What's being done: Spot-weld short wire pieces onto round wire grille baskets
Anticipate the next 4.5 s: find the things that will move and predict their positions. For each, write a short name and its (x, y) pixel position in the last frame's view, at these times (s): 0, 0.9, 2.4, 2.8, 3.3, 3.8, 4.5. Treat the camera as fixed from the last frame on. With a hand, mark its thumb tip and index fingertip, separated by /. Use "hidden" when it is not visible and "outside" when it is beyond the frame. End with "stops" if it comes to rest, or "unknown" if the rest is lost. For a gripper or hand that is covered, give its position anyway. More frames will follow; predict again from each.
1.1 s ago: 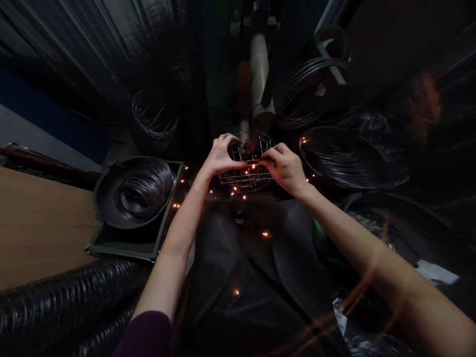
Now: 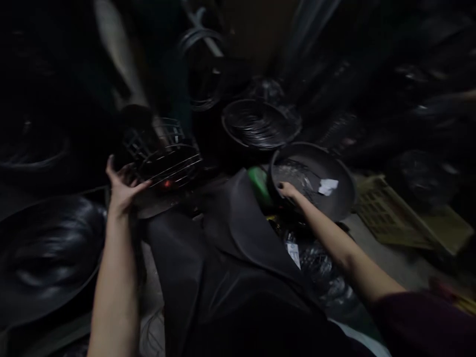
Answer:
round wire grille basket: (162, 159) (169, 172) (179, 173) (174, 176) (172, 167) (164, 159) (166, 181)
short wire pieces: (281, 186) hidden (178, 178) (174, 171) (183, 159) (212, 152) (201, 191)
left hand: (154, 184)/(117, 155) (157, 189)/(104, 167) (175, 191)/(162, 168) (173, 186)/(158, 164) (167, 173)/(151, 151) (159, 178)/(126, 144) (160, 201)/(141, 180)

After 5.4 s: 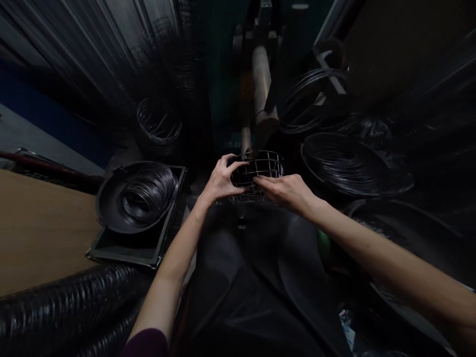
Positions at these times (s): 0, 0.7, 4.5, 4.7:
left hand: (243, 189)/(246, 164) (242, 178)/(241, 154) (193, 237)/(197, 227) (236, 224)/(236, 210)
right hand: (266, 186)/(253, 178) (266, 171)/(262, 169) (282, 227)/(287, 231) (307, 194)/(308, 194)

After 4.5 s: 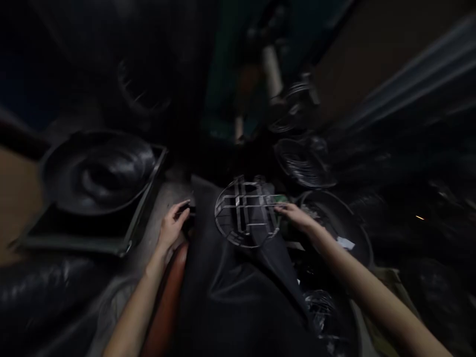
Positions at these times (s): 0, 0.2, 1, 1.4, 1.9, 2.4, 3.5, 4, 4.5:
round wire grille basket: (248, 211) (261, 207) (264, 206) (264, 206) (261, 208) (259, 205) hidden hidden (249, 216)
large wire ring: hidden hidden (313, 115) (288, 193) (260, 207) (258, 205) hidden hidden hidden
small wire ring: hidden hidden hidden hidden hidden hidden hidden (112, 173) (66, 177)
left hand: (190, 209)/(191, 203) (238, 196)/(235, 186) (252, 170)/(244, 160) (259, 166)/(258, 161) (234, 187)/(233, 182) (246, 203)/(231, 185) (202, 182)/(197, 177) (127, 184)/(126, 184) (46, 193)/(48, 190)
right hand: (272, 201)/(275, 206) (292, 176)/(292, 176) (343, 105)/(327, 114) (301, 163)/(292, 148) (272, 183)/(264, 178) (266, 183)/(258, 180) unknown

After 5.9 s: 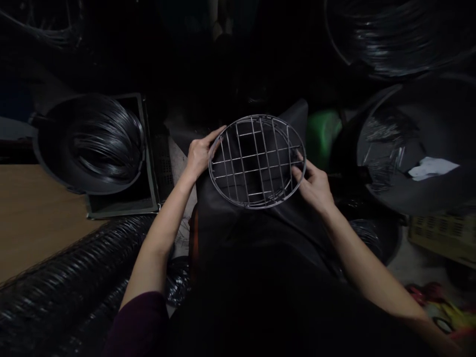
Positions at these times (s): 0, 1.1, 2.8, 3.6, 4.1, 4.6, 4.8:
round wire grille basket: (257, 162) (257, 153) (231, 156) (228, 163) (248, 144) (252, 140) (252, 142)
short wire pieces: hidden hidden hidden (374, 140) (354, 150) (328, 163) (315, 169)
left hand: (220, 138)/(223, 126) (208, 134)/(213, 124) (218, 135)/(216, 117) (230, 129)/(225, 113) (245, 164)/(249, 118) (254, 165)/(254, 109) (249, 162)/(242, 101)
right hand: (290, 163)/(290, 152) (306, 173)/(302, 159) (259, 192)/(290, 162) (370, 141)/(373, 140) (390, 122)/(389, 140) (449, 125)/(463, 114) (318, 164)/(320, 154)

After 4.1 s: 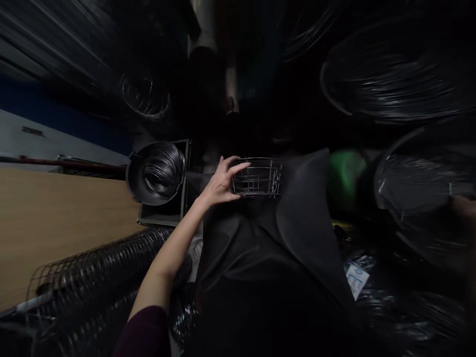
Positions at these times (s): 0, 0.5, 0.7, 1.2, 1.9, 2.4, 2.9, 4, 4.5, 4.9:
round wire grille basket: (257, 178) (258, 176) (256, 178) (253, 179) (236, 141) (235, 138) (230, 130) (225, 120) (223, 130) (221, 139)
short wire pieces: (380, 194) (337, 203) (318, 207) (254, 183) (232, 143) (231, 141) (229, 129) hidden hidden hidden
left hand: (245, 193)/(246, 161) (252, 195)/(248, 156) (246, 192)/(236, 152) (244, 192)/(244, 163) (226, 164)/(219, 132) (226, 159)/(217, 127) (223, 148)/(215, 116) (221, 123)/(205, 83) unknown
right hand: (428, 168)/(440, 187) (450, 178)/outside (317, 202)/(326, 193) (251, 186)/(256, 184) (242, 155)/(231, 150) (239, 151)/(229, 149) (236, 140)/(227, 136) (235, 109)/(242, 106) (301, 183)/(294, 184) (250, 165)/(250, 153)

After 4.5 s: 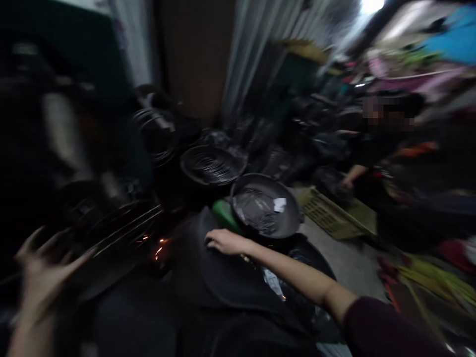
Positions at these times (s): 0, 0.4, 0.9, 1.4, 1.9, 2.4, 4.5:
round wire grille basket: (130, 233) (132, 244) (150, 241) (147, 237) (145, 234) (141, 230) (122, 217)
right hand: (213, 241)/(210, 244) (171, 253)/(166, 241) (163, 251)/(148, 248) (157, 249)/(151, 242) (151, 247)/(147, 244) (145, 237)/(141, 233) (241, 215)/(246, 214)

